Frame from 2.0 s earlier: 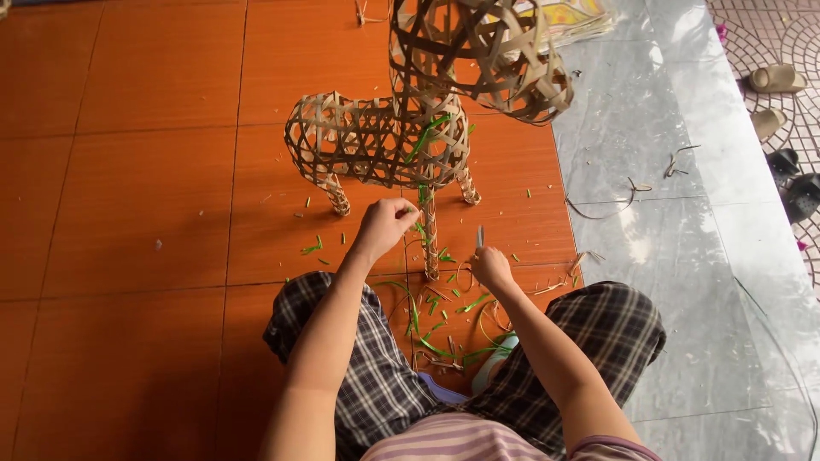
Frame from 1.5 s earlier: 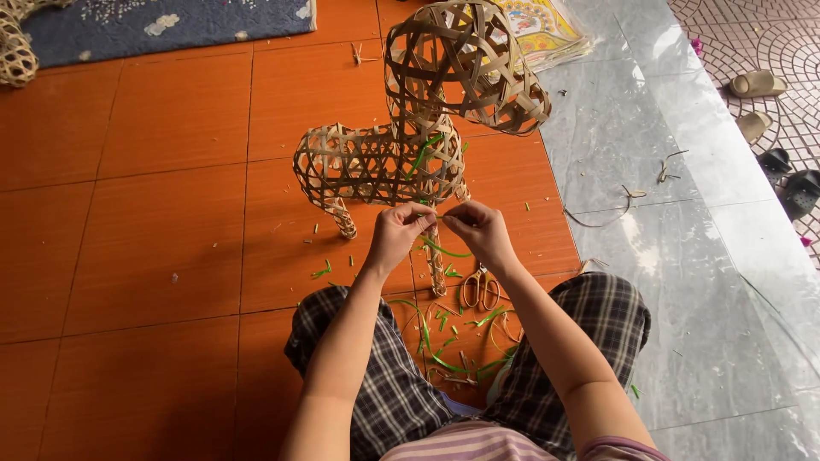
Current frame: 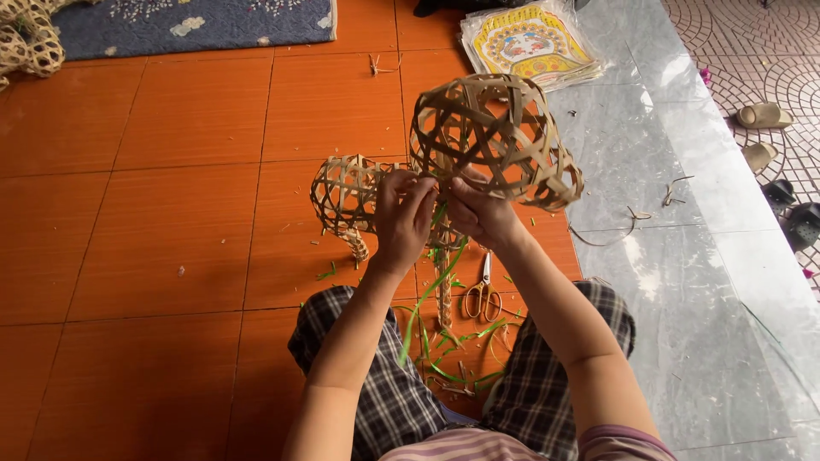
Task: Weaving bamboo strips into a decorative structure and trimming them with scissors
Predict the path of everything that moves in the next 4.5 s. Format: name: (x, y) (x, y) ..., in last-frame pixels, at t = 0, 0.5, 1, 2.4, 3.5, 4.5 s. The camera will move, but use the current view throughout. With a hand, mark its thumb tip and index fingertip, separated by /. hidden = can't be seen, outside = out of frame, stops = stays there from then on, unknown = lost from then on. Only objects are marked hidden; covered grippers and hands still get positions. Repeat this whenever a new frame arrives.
woven bamboo horse frame: (442, 173) (457, 196) (461, 194) (459, 197) (463, 196) (454, 197)
long green ribbon strip: (429, 288) (438, 316) (449, 276) (458, 286) (453, 290) (437, 289)
left hand: (435, 191)/(434, 178) (456, 203)/(460, 203) (454, 209)/(457, 206) (472, 222)/(479, 217) (473, 220)/(476, 222) (460, 231)/(471, 221)
right hand: (455, 175)/(448, 183) (473, 200)/(475, 218) (473, 197)/(470, 208) (491, 224)/(481, 211) (484, 217)/(476, 209) (480, 219)/(479, 226)

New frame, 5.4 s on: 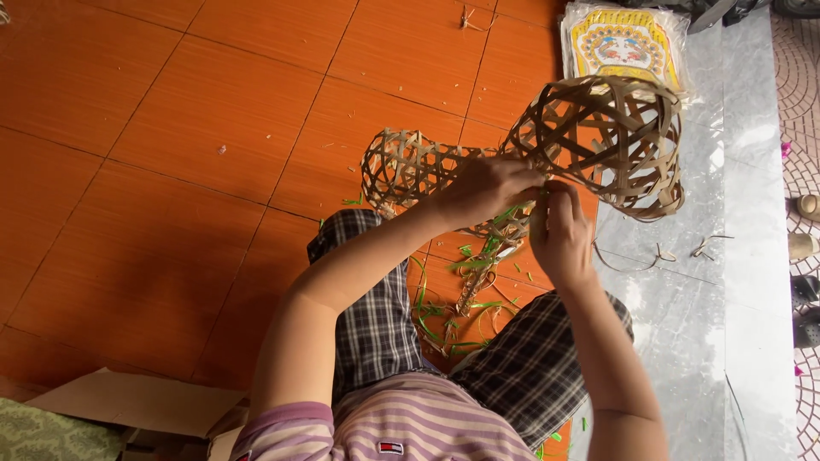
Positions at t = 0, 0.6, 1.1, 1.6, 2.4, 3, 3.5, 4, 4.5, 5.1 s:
woven bamboo horse frame: (528, 160) (528, 159) (531, 155) (532, 156) (530, 155) (512, 97) (527, 96) (523, 93) (518, 99) (518, 99)
yellow-handled scissors: (487, 266) (487, 266) (487, 266) (487, 266) (486, 260) (486, 255) (488, 274) (477, 273) (513, 179) (515, 181)
long green ribbon strip: (506, 215) (513, 210) (552, 190) (516, 227) (531, 186) (497, 118) (511, 120) (500, 119) (489, 120) (491, 132)
left hand: (536, 188)/(549, 185) (528, 194)/(542, 192) (539, 183)/(550, 173) (519, 185)/(531, 182) (522, 200)/(516, 198) (488, 141)/(486, 142) (498, 149)/(495, 149) (483, 142)/(482, 155) (473, 139)/(475, 155) (471, 148)/(476, 159)
right hand: (550, 198)/(543, 201) (544, 195)/(544, 184) (545, 189)/(539, 184) (533, 182)/(529, 179) (499, 244)/(498, 244) (466, 243)/(467, 245) (467, 285)/(483, 286) (468, 268)/(466, 278) (504, 200)/(495, 190) (512, 201)/(498, 210)

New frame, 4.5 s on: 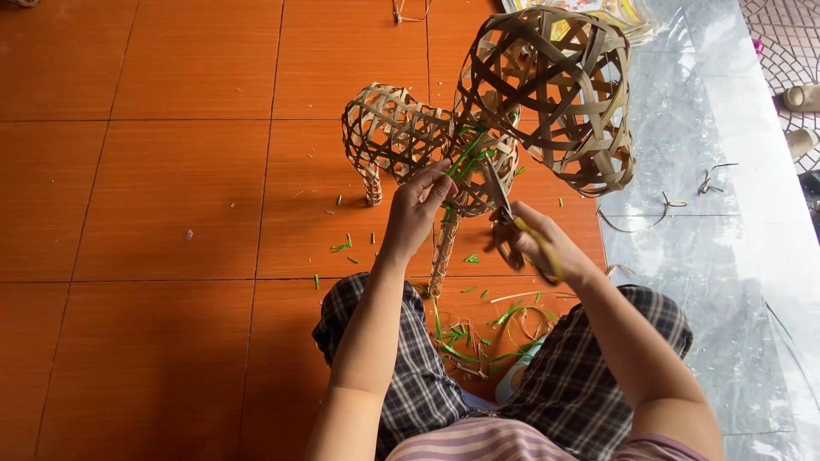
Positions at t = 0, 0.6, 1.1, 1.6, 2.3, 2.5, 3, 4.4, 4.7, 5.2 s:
woven bamboo horse frame: (487, 125) (487, 125) (487, 125) (487, 125) (503, 155) (515, 157) stops
yellow-handled scissors: (510, 220) (513, 225) (498, 209) (496, 310) (477, 318) stops
long green ribbon strip: (464, 163) (468, 169) (437, 224) (474, 291) stops
left hand: (449, 177)/(457, 191) (450, 183)/(459, 192) (447, 180)/(456, 188) (455, 256)/(444, 255) (425, 222)/(416, 217) (430, 215)/(419, 205) (426, 209)/(417, 195) (447, 187)/(418, 165) (441, 173)/(426, 156) (449, 171)/(443, 160)
right hand: (505, 239)/(490, 222) (514, 240)/(500, 245) (494, 213)/(488, 227) (482, 313)/(493, 316) (493, 217)/(501, 191) (495, 216)/(500, 194) (498, 217)/(501, 201) (499, 199)/(520, 171) (490, 186)/(497, 167) (496, 172)/(489, 166)

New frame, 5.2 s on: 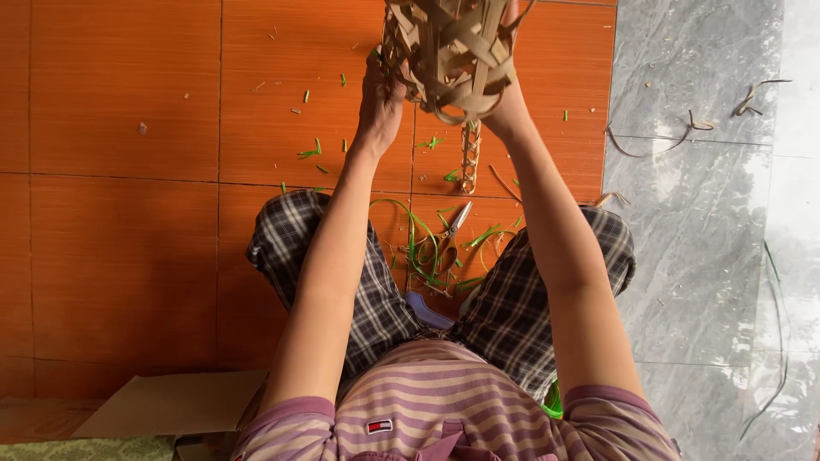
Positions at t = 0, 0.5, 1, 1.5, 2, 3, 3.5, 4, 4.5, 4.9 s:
woven bamboo horse frame: (448, 54) (454, 59) (450, 50) (450, 54) (454, 66) outside (434, 32) (435, 59) (379, 58) (384, 64)
left hand: (403, 63)/(402, 46) (398, 61)/(392, 37) (400, 74)/(394, 64) (398, 71)/(390, 52) (394, 85)/(386, 70) (386, 90)/(368, 51) (404, 128)/(398, 126) (392, 103)/(383, 97) (376, 121)/(362, 113) (386, 109)/(371, 108)
right hand: (471, 68)/(464, 58) (473, 80)/(468, 74) (479, 110)/(475, 106) (466, 114)/(463, 103) (469, 121)/(470, 109) (424, 141)/(434, 136) (413, 200)/(410, 177) (514, 174)/(525, 163) (498, 120)/(507, 113) (488, 120)/(495, 116)

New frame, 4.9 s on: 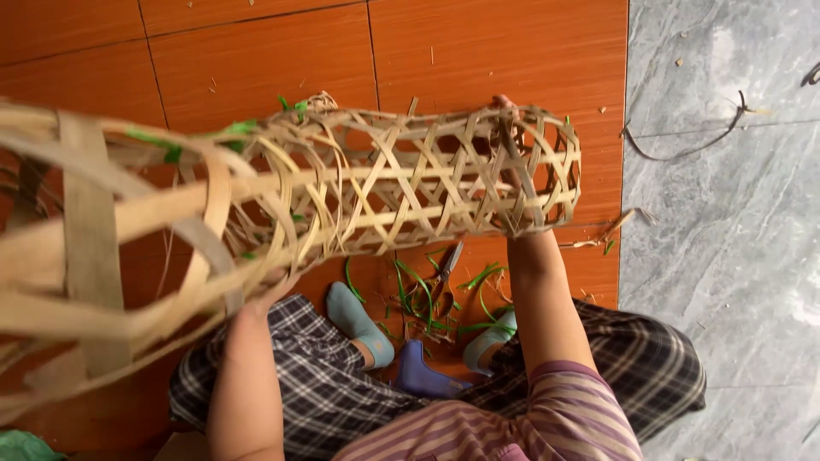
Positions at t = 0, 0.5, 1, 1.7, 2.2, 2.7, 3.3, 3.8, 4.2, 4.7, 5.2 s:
woven bamboo horse frame: (301, 192) (375, 172) (355, 188) (368, 274) (403, 246) (301, 437) (301, 437) (244, 369) (283, 317) (264, 314) (240, 339)
short green ribbon strip: hidden hidden hidden hidden hidden hidden (345, 340) (330, 335) (346, 319) (317, 294) (294, 333)
left hand: (321, 233)/(311, 219) (328, 231)/(305, 205) (329, 255)/(312, 230) (315, 248)/(303, 253) (333, 243)/(318, 245) (261, 311)/(244, 287) (339, 368)/(345, 331) (263, 311)/(263, 286) (301, 286)/(322, 271) (287, 318)/(305, 309) (261, 304)/(273, 303)
right hand: (478, 153)/(487, 144) (476, 218)/(502, 193) (464, 214)/(487, 193) (408, 274)/(403, 280) outside (438, 285)/(438, 287) (369, 337)/(370, 333) (362, 358)/(369, 377) (370, 349)/(369, 370) (341, 284)/(331, 250) (341, 331)/(339, 297)

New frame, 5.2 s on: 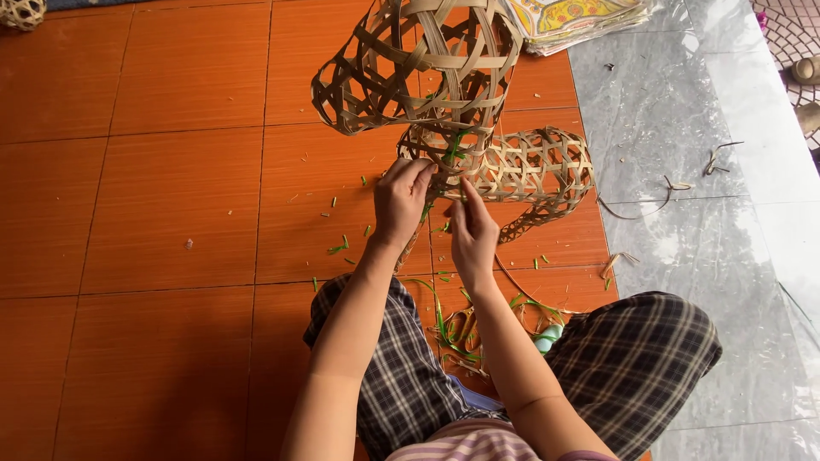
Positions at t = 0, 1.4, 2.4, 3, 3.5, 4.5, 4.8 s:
woven bamboo horse frame: (461, 122) (446, 127) (451, 141) (453, 136) (452, 141) (454, 148) (455, 148)
short green ribbon strip: (433, 202) (449, 200) (450, 205) (455, 170) (444, 204) (448, 204) (451, 203)
left hand: (429, 163)/(433, 168) (460, 193)/(450, 197) (460, 205)/(462, 214) (447, 189)/(452, 191) (455, 204)/(458, 201) (452, 197)/(441, 199) (448, 199)/(447, 205)
right hand: (461, 204)/(463, 180) (453, 194)/(458, 200) (486, 186)/(485, 192) (474, 200)/(461, 186) (462, 190)/(449, 186) (453, 191)/(447, 193) (460, 186)/(460, 192)

